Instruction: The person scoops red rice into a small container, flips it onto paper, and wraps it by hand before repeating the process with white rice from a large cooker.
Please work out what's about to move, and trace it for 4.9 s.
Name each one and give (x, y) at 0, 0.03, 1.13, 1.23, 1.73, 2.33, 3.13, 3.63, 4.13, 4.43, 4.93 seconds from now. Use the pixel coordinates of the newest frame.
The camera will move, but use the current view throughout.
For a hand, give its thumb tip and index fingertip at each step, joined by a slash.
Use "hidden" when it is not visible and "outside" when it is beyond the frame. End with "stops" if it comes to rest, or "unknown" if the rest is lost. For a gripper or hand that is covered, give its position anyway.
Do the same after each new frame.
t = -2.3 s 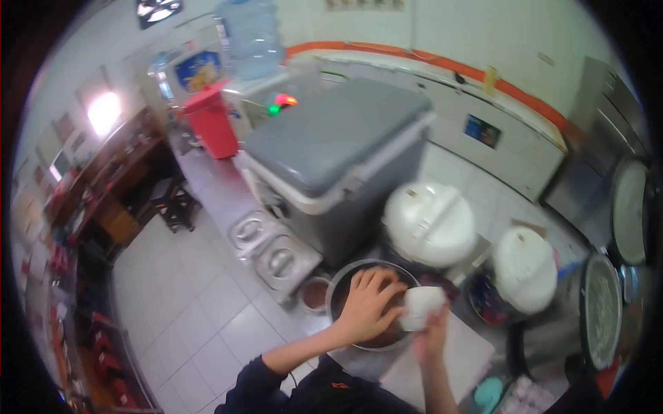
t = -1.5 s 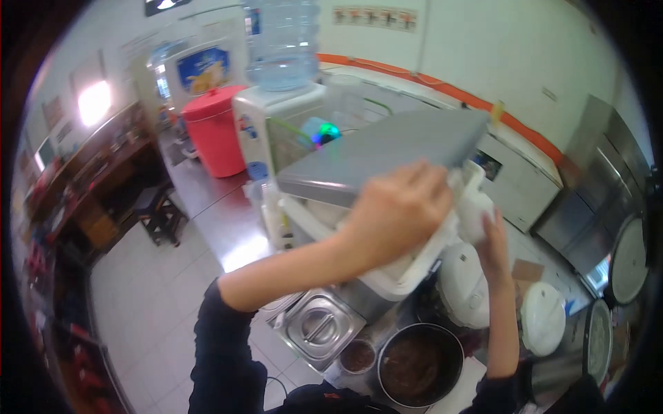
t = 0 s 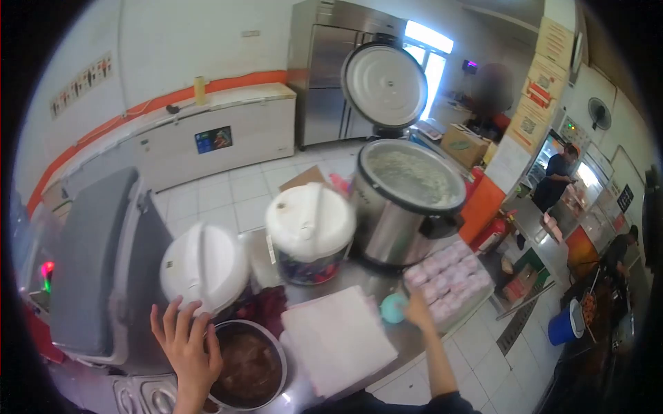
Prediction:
teal plastic scoop: (395, 307) (395, 307) (504, 216) (502, 202) (443, 159) (431, 205) (397, 210) (407, 214) (414, 212) (402, 202) (423, 150)
white rice paddle: hidden hidden (395, 207) (397, 205) (401, 177) (378, 200) (364, 204) (365, 203) (365, 202) (368, 199) (410, 146)
molded portion of white rice: hidden hidden hidden hidden hidden hidden hidden hidden (409, 208) (399, 201) (416, 155)
left hand: (208, 328)/(205, 317) (229, 319)/(227, 309) (411, 199)/(406, 198) (416, 199)/(409, 201) (390, 176)/(387, 176) (399, 216)/(380, 210) (401, 219)/(378, 217) (402, 217)/(379, 215) (401, 218)/(379, 214) (399, 216)/(378, 208) (397, 170)/(394, 165)
right hand: (396, 304)/(408, 282) (396, 310)/(410, 287) (501, 218)/(504, 210) (497, 203)/(504, 183) (466, 159)/(463, 152) (444, 194)/(447, 194) (423, 198)/(405, 194) (432, 200)/(418, 196) (442, 200)/(425, 192) (433, 199)/(416, 191) (439, 174)/(433, 167)

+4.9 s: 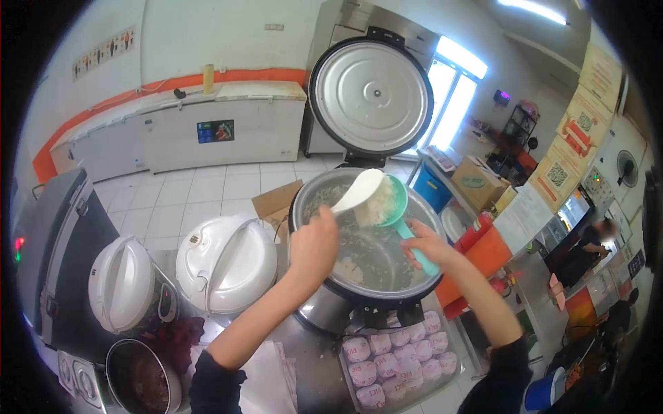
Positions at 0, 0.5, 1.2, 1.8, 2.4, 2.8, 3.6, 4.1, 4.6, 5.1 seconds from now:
teal plastic scoop: (383, 201) (402, 187) (397, 197) (417, 199) (314, 362) (309, 383) (232, 396) (310, 379) stops
white rice paddle: (356, 193) (401, 194) (386, 196) hidden hidden hidden hidden hidden hidden hidden
white wrapping paper sheet: (254, 378) (254, 378) (254, 378) (254, 378) (243, 391) (243, 393) (234, 395) (230, 397) (234, 404) (239, 393)
molded portion of white rice: (375, 205) (403, 192) (414, 208) (444, 240) outside outside outside outside stops
left hand: (323, 230)/(321, 222) (382, 236)/(378, 229) (374, 219)/(367, 217) (318, 284)/(322, 252) (241, 377)/(240, 360) (235, 378)/(236, 372) (203, 412)/(211, 411) outside outside (203, 401)/(203, 400)
right hand: (403, 242)/(400, 226) (414, 226)/(422, 208) (404, 236)/(411, 225) (426, 263)/(423, 249) (314, 411)/(308, 395) outside outside/(241, 404) outside/(275, 404) outside (278, 398)/(279, 398)

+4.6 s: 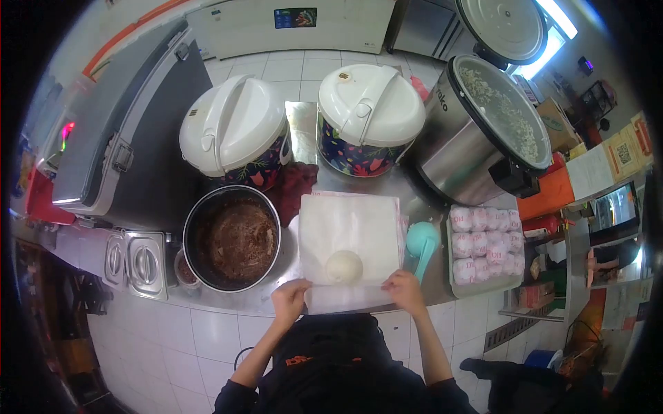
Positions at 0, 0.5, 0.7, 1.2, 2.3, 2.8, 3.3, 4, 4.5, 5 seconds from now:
white wrapping paper sheet: (348, 259) (347, 249) (348, 256) (346, 260) (340, 269) (349, 266) (346, 268) (344, 263) (342, 265) (333, 258)
left hand: (304, 283)/(307, 281) (307, 259)/(305, 258) (308, 268)/(304, 261) (351, 295)/(349, 264) (303, 282)/(303, 261) (344, 289)/(348, 261) (348, 290)/(348, 261) (318, 271)/(323, 262) (326, 271)/(324, 267) (328, 281)/(328, 271)
right hand: (387, 283)/(385, 281) (387, 257)/(387, 257) (396, 250)/(395, 245) (345, 220)/(344, 209) (354, 281)/(348, 274) (392, 249)/(387, 238) (377, 260)/(368, 253) (371, 263)/(367, 260) (363, 268)/(361, 259) (331, 262)/(342, 239)

